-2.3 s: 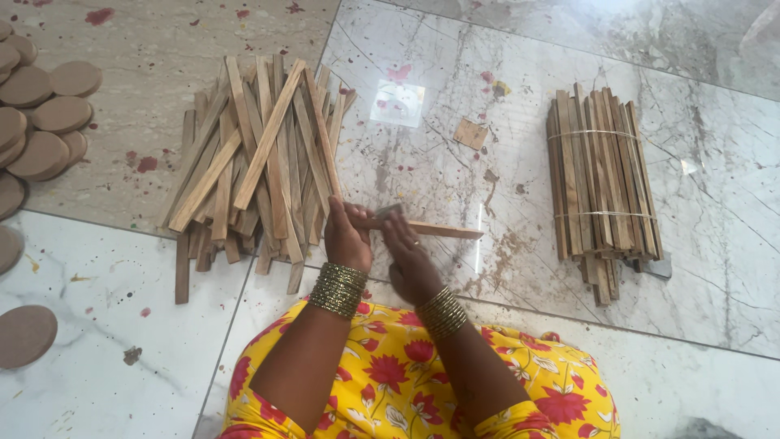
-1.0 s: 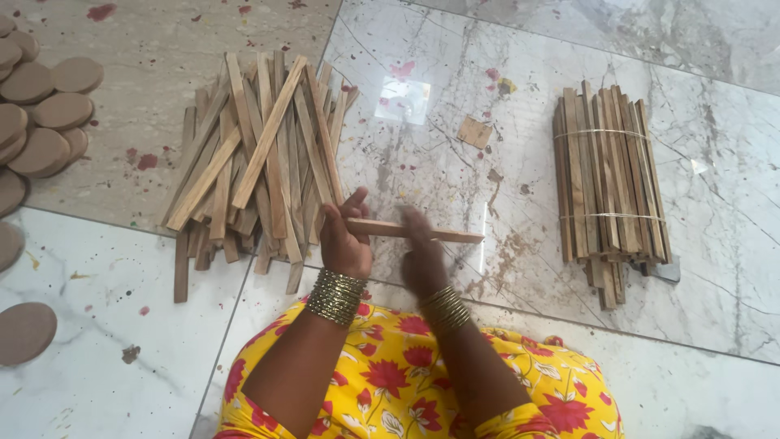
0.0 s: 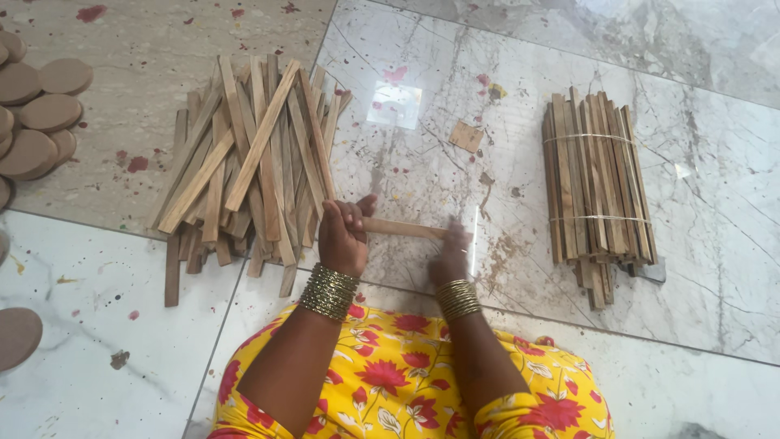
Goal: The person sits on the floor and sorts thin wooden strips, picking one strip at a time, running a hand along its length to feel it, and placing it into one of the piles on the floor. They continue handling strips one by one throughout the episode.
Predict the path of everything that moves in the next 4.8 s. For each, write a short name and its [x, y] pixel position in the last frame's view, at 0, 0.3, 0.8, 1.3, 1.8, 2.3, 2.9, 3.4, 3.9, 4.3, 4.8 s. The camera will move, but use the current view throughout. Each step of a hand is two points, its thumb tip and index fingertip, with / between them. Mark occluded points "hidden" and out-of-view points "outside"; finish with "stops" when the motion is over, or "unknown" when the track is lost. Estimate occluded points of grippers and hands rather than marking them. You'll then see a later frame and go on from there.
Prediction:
small gray sandpaper piece: [455, 224] [385, 224] [397, 220] [464, 226] [405, 223] [385, 220] [430, 220] [464, 227] [414, 217] [413, 216] [473, 229]
left hand: [324, 205]/[347, 220] [324, 209]/[343, 221] [328, 208]/[346, 217] [351, 207]/[354, 192] [364, 231]/[352, 192] [365, 231]/[355, 193] [366, 233]/[359, 191] [370, 236]/[367, 191] [365, 234]/[358, 191] [370, 234]/[369, 189] [375, 236]/[376, 191]
right hand: [446, 259]/[450, 220] [399, 260]/[392, 228] [410, 261]/[401, 222] [455, 250]/[463, 219] [416, 256]/[405, 220] [406, 261]/[395, 222] [436, 258]/[428, 219] [452, 253]/[457, 217] [424, 256]/[413, 218] [427, 255]/[417, 217] [459, 255]/[469, 220]

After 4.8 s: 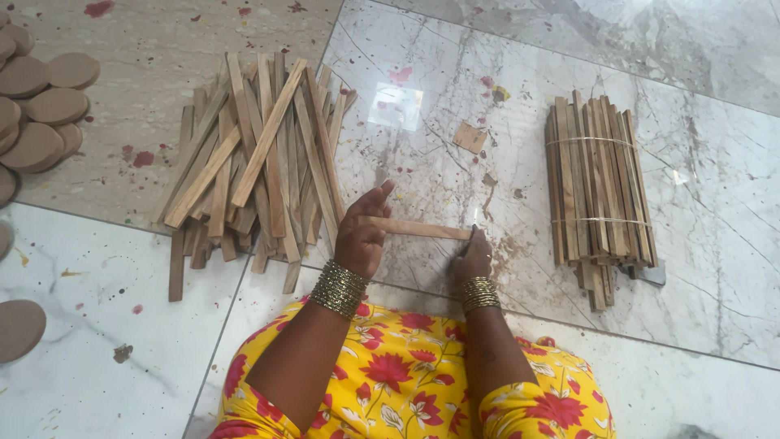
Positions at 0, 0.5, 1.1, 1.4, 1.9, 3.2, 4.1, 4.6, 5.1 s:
small gray sandpaper piece: [474, 230] [446, 221] [441, 220] [449, 220] [480, 235] [472, 222] [455, 215] [469, 214] [410, 209]
left hand: [378, 235]/[380, 190] [371, 233]/[366, 189] [366, 228]/[363, 189] [373, 221]/[373, 190] [381, 227]/[374, 192] [366, 205]/[358, 200] [365, 203]/[357, 199] [369, 209]/[362, 195] [370, 210]/[365, 196]
right hand: [460, 256]/[471, 221] [447, 250]/[439, 213] [445, 252]/[437, 218] [447, 252]/[446, 217] [468, 252]/[477, 219] [463, 250]/[467, 211] [454, 249]/[449, 211] [461, 244]/[464, 207] [422, 253]/[416, 211]

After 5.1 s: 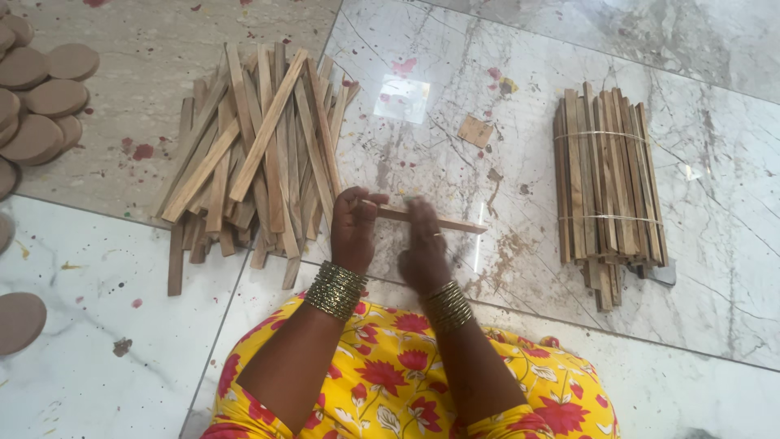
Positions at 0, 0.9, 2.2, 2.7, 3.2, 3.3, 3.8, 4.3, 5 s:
thin wooden strip: [419, 218] [419, 217] [428, 207] [434, 214] [432, 234] [426, 229] [430, 233] [427, 226] [414, 225]
small gray sandpaper piece: [413, 204] [467, 218] [404, 198] [445, 223] [409, 210] [445, 217] [412, 212] [442, 220] [442, 227]
left hand: [371, 205]/[367, 190] [374, 202]/[380, 197] [377, 199]/[384, 191] [383, 203]/[388, 197] [379, 208]/[385, 204] [372, 204]/[377, 199] [384, 214]/[387, 208] [384, 207]/[386, 201] [372, 201]/[372, 195]
right hand: [425, 249]/[419, 206] [454, 245]/[460, 211] [417, 247]/[412, 205] [452, 242]/[453, 220] [435, 244]/[426, 212] [450, 239]/[442, 216] [418, 244]/[418, 219] [443, 236]/[443, 217] [441, 249]/[440, 224]

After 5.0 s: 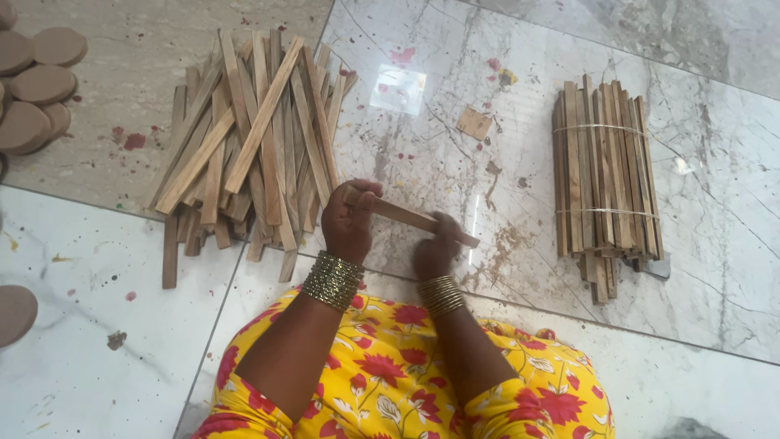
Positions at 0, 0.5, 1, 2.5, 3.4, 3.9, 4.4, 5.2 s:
small gray sandpaper piece: [439, 219] [470, 225] [468, 224] [463, 215] [407, 210] [474, 219] [452, 207] [474, 214]
left hand: [370, 194]/[370, 187] [372, 192]/[372, 187] [345, 192]/[349, 189] [352, 190]/[372, 200] [334, 189]/[341, 218] [311, 188]/[326, 205] [327, 190]/[328, 192] [331, 184]/[333, 183]
right hand: [438, 241]/[437, 217] [459, 246]/[468, 218] [459, 242]/[462, 209] [459, 239]/[456, 202] [424, 249]/[410, 211] [462, 238]/[470, 208] [447, 245]/[446, 201] [463, 235]/[470, 203]

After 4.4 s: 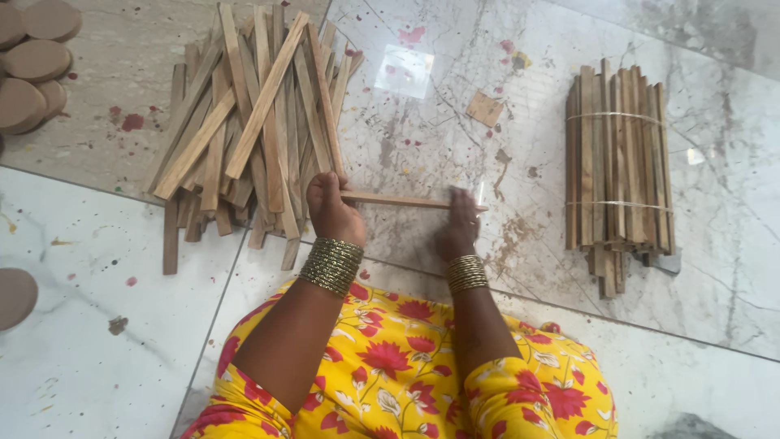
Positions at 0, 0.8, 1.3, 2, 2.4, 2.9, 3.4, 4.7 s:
small gray sandpaper piece: [458, 195] [481, 203] [437, 191] [421, 191] [418, 191] [472, 198] [456, 196] [474, 214]
left hand: [330, 176]/[332, 178] [335, 170]/[337, 168] [326, 174]/[334, 172] [317, 178]/[334, 183] [314, 178]/[332, 189] [317, 179]/[332, 191] [325, 179]/[333, 186] [333, 187]/[340, 194]
right hand: [452, 234]/[452, 189] [469, 224]/[476, 191] [440, 228]/[435, 188] [428, 233]/[418, 189] [427, 233]/[413, 190] [464, 224]/[467, 189] [453, 230]/[452, 187] [464, 229]/[467, 204]

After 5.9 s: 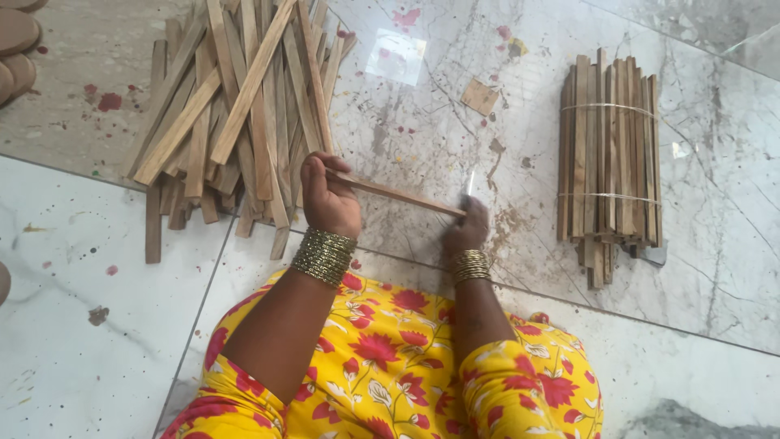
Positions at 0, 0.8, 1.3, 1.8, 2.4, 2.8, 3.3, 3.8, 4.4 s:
thin wooden strip: [396, 194] [410, 195] [403, 190] [408, 186] [418, 158] [366, 166] [375, 186] [364, 182] [373, 191]
small gray sandpaper piece: [467, 204] [479, 201] [442, 187] [358, 166] [515, 166] [498, 203] [452, 197] stops
left hand: [312, 161]/[324, 158] [339, 169]/[351, 166] [316, 166]/[348, 157] [333, 163]/[354, 136] [331, 143]/[363, 144] [329, 148]/[314, 142] [312, 156]/[344, 166] [280, 144]/[293, 147] [274, 150]/[290, 163]
right hand: [461, 218]/[462, 192] [466, 219]/[480, 190] [437, 218]/[436, 182] [385, 208]/[375, 176] [512, 185]/[528, 169] [489, 215]/[500, 192] [434, 216]/[437, 189] stops

